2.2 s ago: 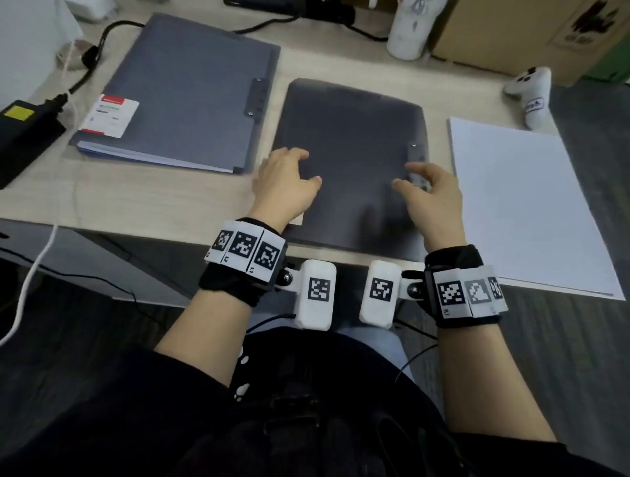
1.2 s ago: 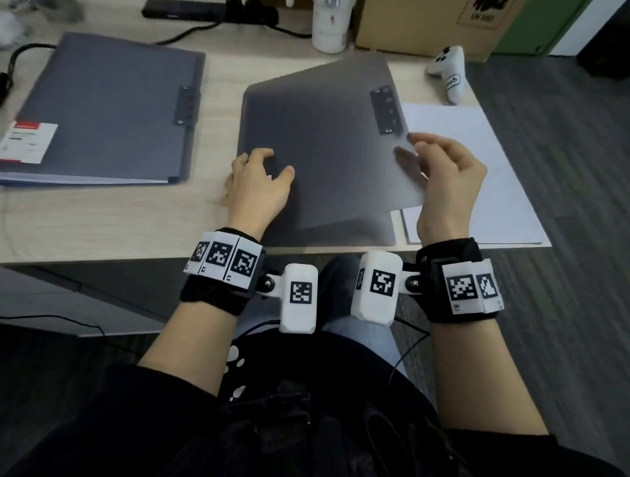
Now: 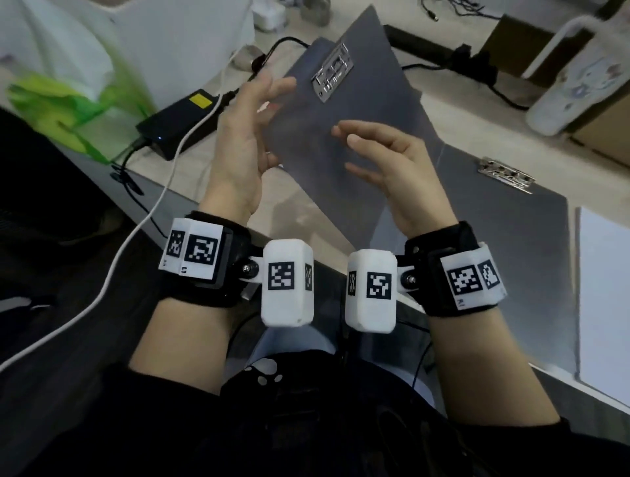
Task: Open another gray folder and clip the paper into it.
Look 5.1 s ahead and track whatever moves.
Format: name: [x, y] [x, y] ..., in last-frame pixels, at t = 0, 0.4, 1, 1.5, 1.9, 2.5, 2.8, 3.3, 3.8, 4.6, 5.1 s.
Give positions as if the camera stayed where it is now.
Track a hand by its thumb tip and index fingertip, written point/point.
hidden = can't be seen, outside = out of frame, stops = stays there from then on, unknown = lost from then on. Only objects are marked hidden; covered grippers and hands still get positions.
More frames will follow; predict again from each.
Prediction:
translucent gray folder: [413, 182] [411, 190] [419, 189] [424, 191] [423, 192] [423, 188] [424, 185] [425, 186] [418, 202] [388, 209] [392, 212]
left hand: [273, 76]/[301, 89] [264, 143]/[267, 135] [276, 122]/[276, 143] [279, 136]/[280, 133] [282, 113]/[280, 138] [279, 108]/[279, 112] [287, 120]/[307, 101] [317, 129]/[310, 113] [417, 156]/[422, 148] [487, 147]/[488, 155] [484, 151]/[484, 153]
right hand: [349, 142]/[338, 127] [312, 162]/[303, 155] [347, 176]/[380, 149] [335, 180]/[377, 150] [335, 180]/[376, 151] [334, 180]/[376, 152] [334, 180]/[376, 152] [334, 181]/[375, 151] [434, 173]/[427, 163] [486, 203]/[546, 189] [484, 202]/[542, 190]

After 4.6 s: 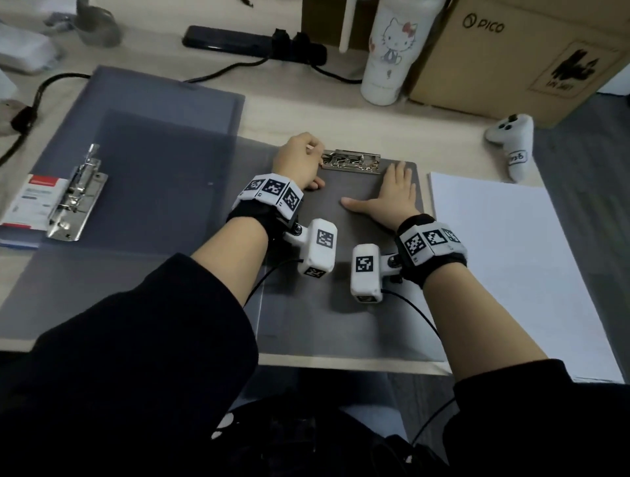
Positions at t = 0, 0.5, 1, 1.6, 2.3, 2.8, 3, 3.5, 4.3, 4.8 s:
translucent gray folder: [246, 241] [254, 240] [258, 240] [257, 239] [252, 241] [262, 246] stops
white paper sheets: [517, 266] [517, 266] [517, 266] [517, 266] [517, 266] [517, 266] [517, 266] [495, 259] [481, 256] [478, 251]
left hand: [320, 143]/[325, 149] [323, 145]/[324, 147] [325, 145]/[326, 147] [376, 129]/[383, 139] [367, 125]/[373, 131] [421, 189]/[425, 195] [468, 240]/[472, 238] [474, 293]/[480, 279] [471, 289]/[483, 267] [511, 264]/[503, 279]
right hand: [340, 201]/[395, 165] [339, 201]/[392, 166] [338, 200]/[391, 165] [339, 197]/[391, 164] [344, 202]/[391, 165] [433, 229]/[428, 214] [509, 261]/[503, 246] [536, 313]/[597, 308] [566, 292]/[561, 272] [495, 309]/[519, 269]

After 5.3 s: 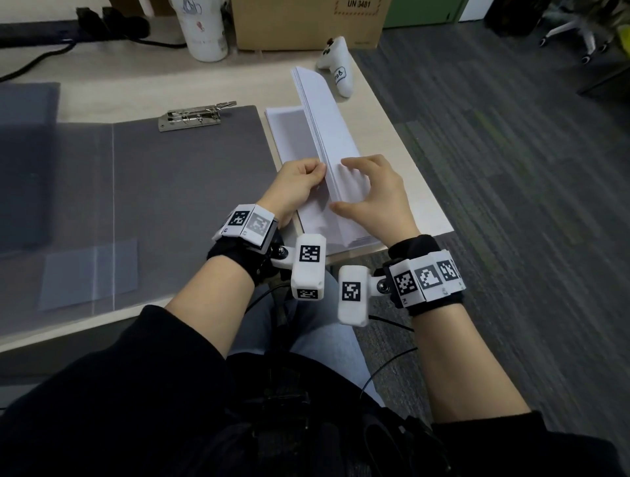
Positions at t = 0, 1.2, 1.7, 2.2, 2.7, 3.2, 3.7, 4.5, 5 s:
white paper sheets: [327, 165] [327, 161] [335, 149] [296, 70] [187, 57] [166, 89] [189, 108] [214, 204] [209, 197]
left hand: [324, 167]/[329, 182] [328, 167]/[338, 176] [324, 139]/[343, 165] [241, 107]/[253, 114] [58, 73]/[49, 62] [5, 99]/[41, 104] [50, 134]/[57, 115] [124, 205]/[131, 184] [117, 199]/[123, 177]
right hand: [331, 204]/[344, 163] [331, 200]/[358, 159] [382, 163]/[381, 169] [375, 105]/[358, 81] [283, 135]/[297, 149] [232, 130]/[237, 139] [272, 122]/[268, 97] [277, 176]/[273, 156] [279, 176]/[267, 163]

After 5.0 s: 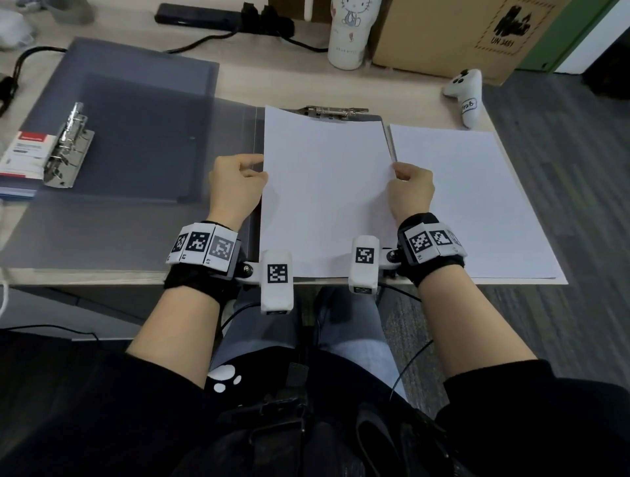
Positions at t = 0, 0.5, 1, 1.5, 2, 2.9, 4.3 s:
left hand: [262, 175]/[269, 157] [258, 174]/[267, 164] [261, 172]/[268, 168] [267, 167]/[280, 144] [312, 157]/[303, 124] [311, 162]/[303, 126] [286, 136]/[281, 112]
right hand: [402, 189]/[389, 173] [382, 185]/[381, 181] [383, 184]/[390, 173] [378, 178]/[378, 175] [330, 130]/[357, 120] [325, 120]/[327, 101] [349, 126]/[357, 118]

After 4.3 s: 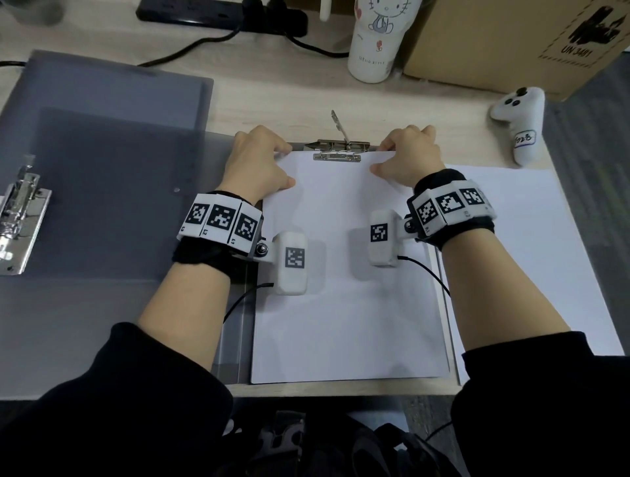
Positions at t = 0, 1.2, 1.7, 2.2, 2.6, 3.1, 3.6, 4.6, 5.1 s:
left hand: [293, 178]/[288, 145] [289, 170]/[284, 142] [290, 171]/[284, 142] [282, 164]/[288, 149] [322, 114]/[310, 103] [324, 110]/[324, 113] [300, 138]/[304, 141] [368, 225]/[386, 216] [440, 278]/[440, 258]
right hand: [372, 163]/[381, 150] [389, 151]/[382, 152] [395, 151]/[384, 152] [357, 153]/[365, 120] [329, 179]/[350, 130] [329, 179]/[350, 130] [330, 178]/[353, 130] [421, 221]/[414, 203] [547, 299]/[571, 274]

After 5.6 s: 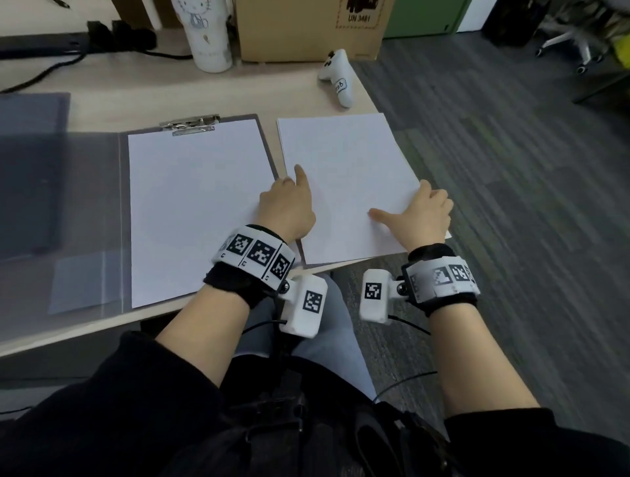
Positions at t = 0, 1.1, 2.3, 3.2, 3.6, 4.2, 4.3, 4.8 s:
translucent gray folder: [113, 218] [113, 218] [113, 218] [180, 198] [198, 187] stops
white paper sheets: [352, 185] [315, 53] [93, 133] [91, 203] [108, 204] [95, 204] stops
left hand: [301, 204]/[295, 166] [209, 91]/[214, 79] outside outside outside outside outside outside
right hand: [373, 208]/[420, 187] [355, 127]/[372, 110] [142, 160]/[143, 145] [130, 204]/[136, 198] [146, 199]/[149, 196] [139, 195]/[153, 187] [138, 194]/[153, 185] [130, 203]/[160, 178]

